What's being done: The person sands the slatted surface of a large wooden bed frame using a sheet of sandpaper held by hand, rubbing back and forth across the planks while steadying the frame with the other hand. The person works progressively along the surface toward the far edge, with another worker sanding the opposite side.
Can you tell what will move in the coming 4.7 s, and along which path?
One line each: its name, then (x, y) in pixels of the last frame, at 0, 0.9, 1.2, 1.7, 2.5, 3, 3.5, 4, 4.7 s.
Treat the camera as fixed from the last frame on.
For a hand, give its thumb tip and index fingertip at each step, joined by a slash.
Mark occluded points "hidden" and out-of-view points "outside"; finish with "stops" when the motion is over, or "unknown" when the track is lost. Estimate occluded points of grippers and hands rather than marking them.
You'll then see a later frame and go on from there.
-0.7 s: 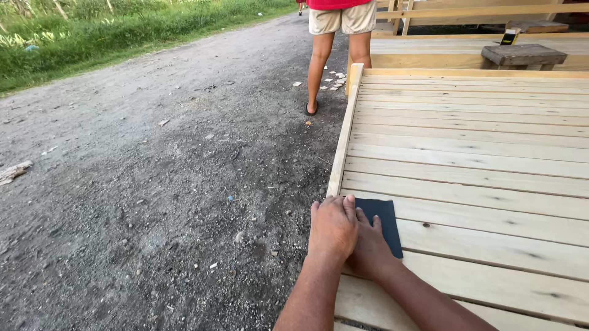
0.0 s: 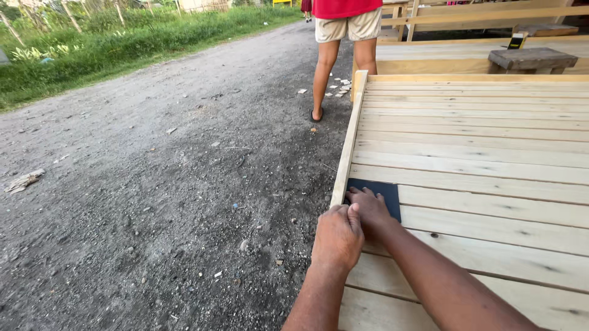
dark sandpaper sheet: (376, 200) (375, 202) (379, 225) (375, 223) (374, 231) (374, 248) (373, 255) (373, 246) (372, 241)
left hand: (353, 202)/(353, 214) (360, 211)/(355, 206) (356, 205)/(352, 206) (341, 196)/(346, 205) (333, 196)/(345, 205) (330, 194)/(344, 205) stops
right hand: (336, 215)/(339, 193) (338, 221)/(338, 198) (335, 251)/(337, 220) (333, 245)/(336, 225) (344, 249)/(338, 225) (345, 268)/(337, 248) (344, 278)/(332, 252) (343, 269)/(336, 251) (342, 262)/(336, 241)

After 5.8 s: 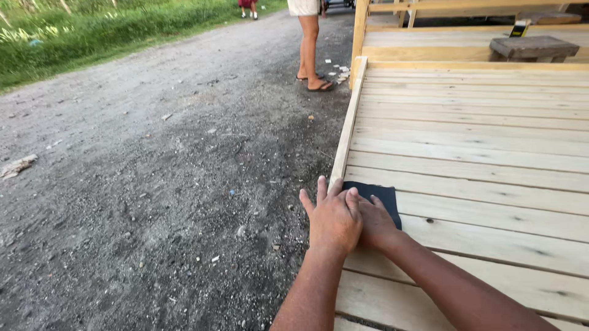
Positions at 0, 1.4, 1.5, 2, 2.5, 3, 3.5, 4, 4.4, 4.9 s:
dark sandpaper sheet: (374, 204) (367, 210) (376, 212) (397, 225) (524, 241) (388, 239) (375, 188) (359, 220) (349, 223) (380, 250)
left hand: (353, 192)/(349, 192) (351, 191)/(345, 192) (350, 191)/(345, 193) (350, 193)/(345, 194) (353, 198)/(344, 196) (377, 198)/(354, 174) (384, 211)/(380, 197) (377, 242)/(379, 209) (374, 246)/(372, 217) (405, 274)/(408, 243)
right hand: (339, 231)/(337, 203) (356, 230)/(351, 210) (366, 232)/(360, 214) (387, 240)/(377, 224) (473, 236)/(471, 224) (421, 212)/(397, 212) (544, 260)/(556, 238) (508, 276)/(519, 248) outside/(463, 292) (575, 290)/outside

